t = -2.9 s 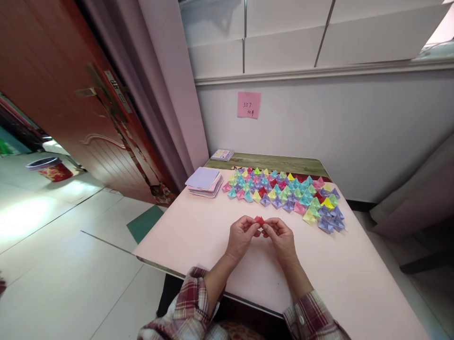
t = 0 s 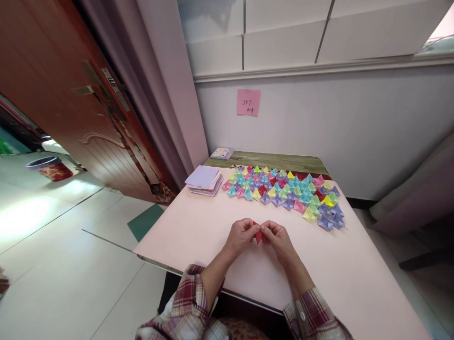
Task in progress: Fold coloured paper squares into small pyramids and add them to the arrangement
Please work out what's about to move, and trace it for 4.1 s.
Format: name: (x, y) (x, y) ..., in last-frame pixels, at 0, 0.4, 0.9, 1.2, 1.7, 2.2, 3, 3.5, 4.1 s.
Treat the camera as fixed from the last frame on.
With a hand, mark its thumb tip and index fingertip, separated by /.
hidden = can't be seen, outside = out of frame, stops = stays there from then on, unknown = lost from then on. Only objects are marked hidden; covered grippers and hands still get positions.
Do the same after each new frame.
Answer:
red folded paper piece: (258, 232) (257, 234) (260, 224) (260, 224) (258, 226) (257, 227) (256, 225) stops
left hand: (261, 225)/(255, 234) (256, 221)/(252, 233) (256, 222)/(257, 226) (257, 223)/(257, 227) (258, 223)/(259, 231) (261, 229)/(255, 220) (261, 229)/(260, 233) stops
right hand: (261, 226)/(260, 233) (260, 228)/(260, 234) (266, 222)/(263, 225) (265, 223)/(263, 226) (267, 222)/(260, 222) (260, 227)/(262, 229) (261, 229)/(257, 226) (261, 229)/(259, 226) (260, 228)/(262, 231)

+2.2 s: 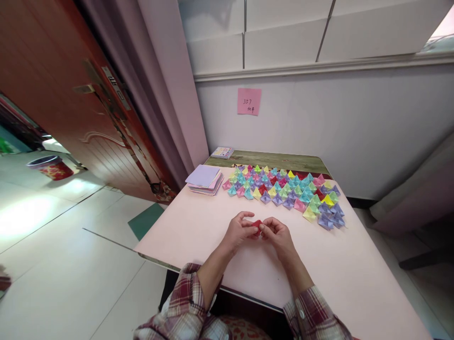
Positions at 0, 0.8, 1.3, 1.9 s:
left hand: (261, 228)/(255, 219) (262, 227)/(260, 232) stops

